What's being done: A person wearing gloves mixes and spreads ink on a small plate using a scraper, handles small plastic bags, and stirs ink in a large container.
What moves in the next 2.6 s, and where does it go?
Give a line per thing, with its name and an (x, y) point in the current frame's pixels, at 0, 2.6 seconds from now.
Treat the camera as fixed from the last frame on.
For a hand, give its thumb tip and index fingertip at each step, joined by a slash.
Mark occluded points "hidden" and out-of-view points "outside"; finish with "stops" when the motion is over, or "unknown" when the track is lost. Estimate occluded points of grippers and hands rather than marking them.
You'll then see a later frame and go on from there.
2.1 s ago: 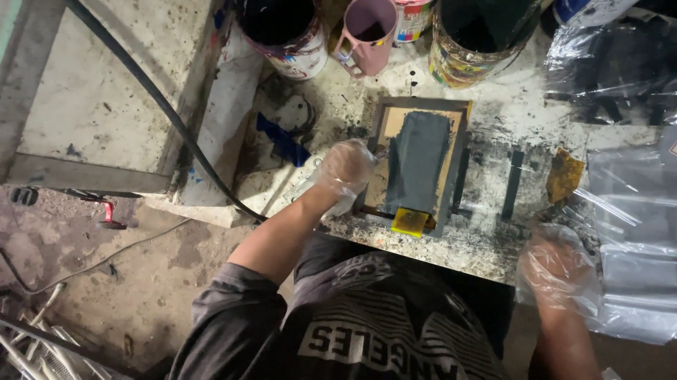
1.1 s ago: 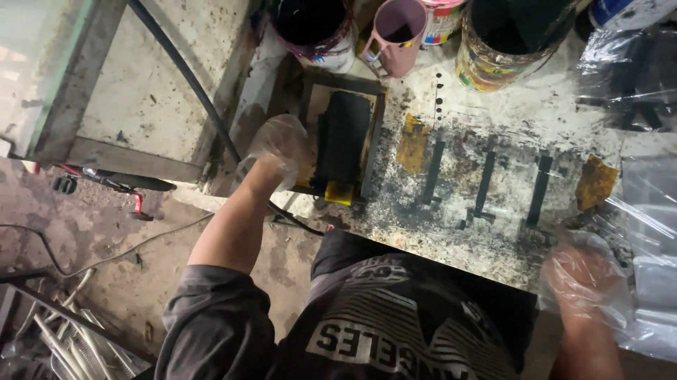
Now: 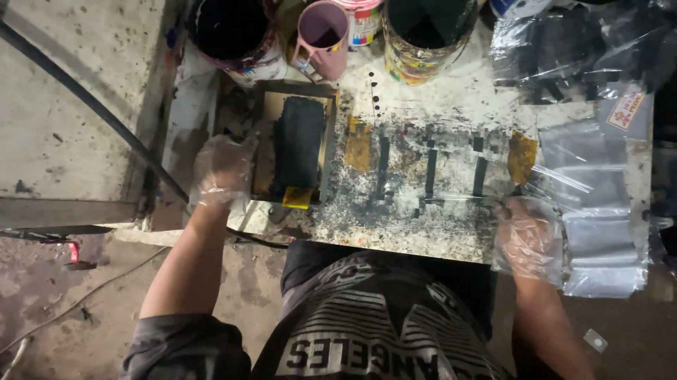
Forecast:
clear plastic sheet with black stripes: (434, 174) outside
left hand: (259, 135)/(238, 158) (478, 82)/(519, 17)
right hand: (556, 251)/(530, 209) outside

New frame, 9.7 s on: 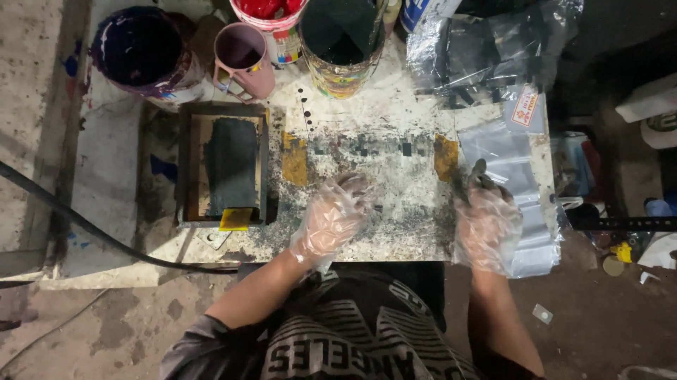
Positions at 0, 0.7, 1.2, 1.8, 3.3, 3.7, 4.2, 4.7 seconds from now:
plain clear plastic sheet: hidden hidden (473, 210) (455, 211) (426, 214) (423, 205) (415, 179) (404, 186)
left hand: (336, 190)/(351, 170) (327, 201)/(334, 174) (362, 194)/(380, 184) (368, 198)/(387, 167) (414, 196)/(401, 218) (393, 202)/(396, 197) (385, 170)/(389, 161) (361, 179)/(360, 171)
right hand: (454, 194)/(466, 186) (468, 192)/(469, 194) (498, 211)/(499, 207) (507, 215)/(502, 218) (461, 192)/(468, 189) (455, 186)/(454, 186) (453, 195)/(447, 194) (488, 201)/(485, 200)

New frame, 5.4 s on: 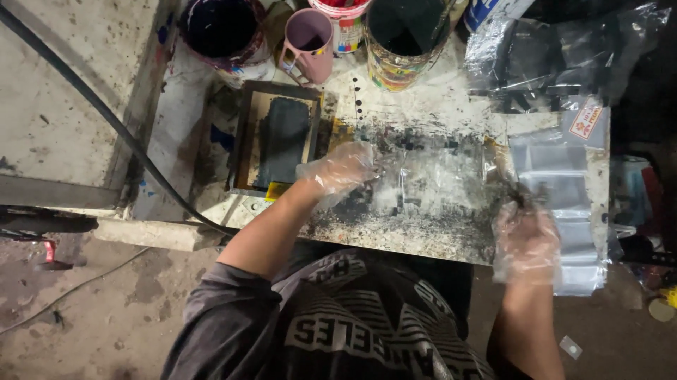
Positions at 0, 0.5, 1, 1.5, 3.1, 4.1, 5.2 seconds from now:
plain clear plastic sheet: (432, 177) (423, 169) stops
paint-stained bucket of dark gray ink: (405, 38) (405, 38) (405, 38) (405, 38) (405, 38) (405, 38) (415, 59)
left hand: (350, 167)/(367, 164) (331, 148)/(318, 143) (337, 154)/(331, 148) (335, 160)/(342, 143) (330, 157)/(356, 152) (372, 77)/(372, 85) (394, 107)/(394, 110)
right hand: (534, 185)/(526, 183) (514, 210)/(514, 202) (491, 186)/(491, 198) (499, 197)/(476, 199) (483, 186)/(456, 190) (511, 197)/(495, 183) (489, 188)/(480, 179)

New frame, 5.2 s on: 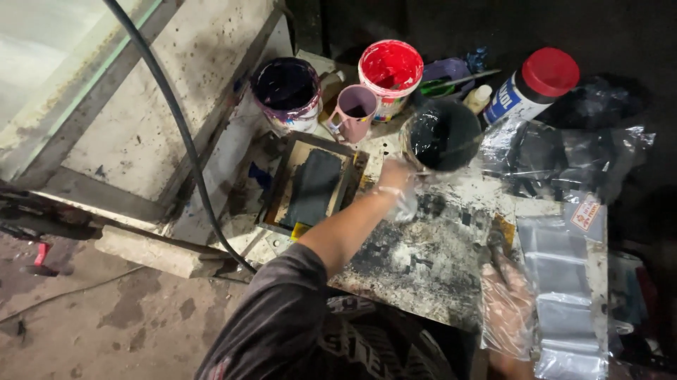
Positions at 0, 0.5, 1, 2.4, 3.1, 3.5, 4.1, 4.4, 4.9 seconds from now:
paint-stained bucket of dark gray ink: (440, 139) (453, 199) (456, 214) (447, 222) (451, 226) (452, 233) (455, 223) stops
ink-covered stirring stick: (478, 135) (478, 135) (460, 256) (455, 271) (476, 274) (460, 270) (490, 269) (473, 265) (471, 251)
left hand: (413, 174)/(413, 177) (400, 216)/(397, 219) (410, 237)/(406, 244) (398, 250)/(400, 246) (401, 254)/(399, 258) (385, 250)/(397, 240) (406, 259)/(396, 268) (403, 254)/(394, 266) (404, 253)/(398, 261)
right hand: (501, 262)/(493, 253) (495, 230)/(520, 216) (457, 270)/(466, 267) (461, 299)/(445, 289) (486, 292)/(467, 279) (463, 277)/(472, 269) (507, 284)/(501, 276) (469, 268)/(479, 272) (474, 267)/(466, 256)

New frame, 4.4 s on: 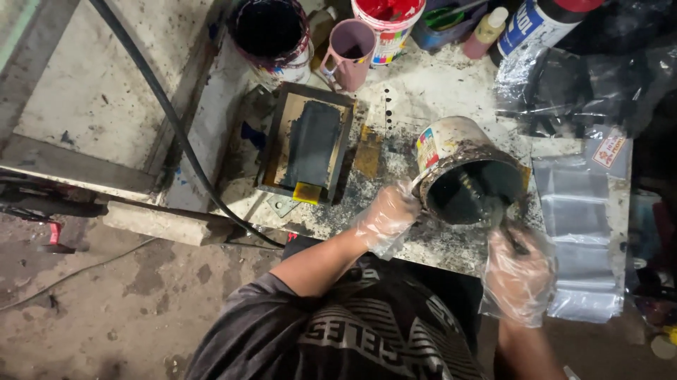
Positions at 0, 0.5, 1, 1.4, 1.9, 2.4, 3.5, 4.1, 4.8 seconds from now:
paint-stained bucket of dark gray ink: (468, 173) (463, 174) (462, 172) (463, 173) (462, 172) (458, 166) (457, 165) (454, 162) (452, 153)
ink-covered stirring stick: (493, 213) (487, 198) (459, 199) (470, 193) (476, 200) (495, 203) (497, 209) (505, 210) (480, 199)
left hand: (413, 207)/(404, 220) (413, 206)/(408, 215) (414, 209)/(411, 210) (413, 209)/(408, 209) (414, 212)/(405, 218) (392, 214)/(392, 213) (390, 227)/(394, 213) (384, 209)/(388, 207) (406, 194)/(399, 209)
right hand: (486, 217)/(498, 219) (491, 215)/(483, 204) (473, 218)/(449, 199) (486, 214)/(458, 195) (489, 216)/(472, 204) (504, 220)/(489, 199) (514, 209)/(519, 221) (533, 220)/(537, 227) (519, 204)/(491, 186)

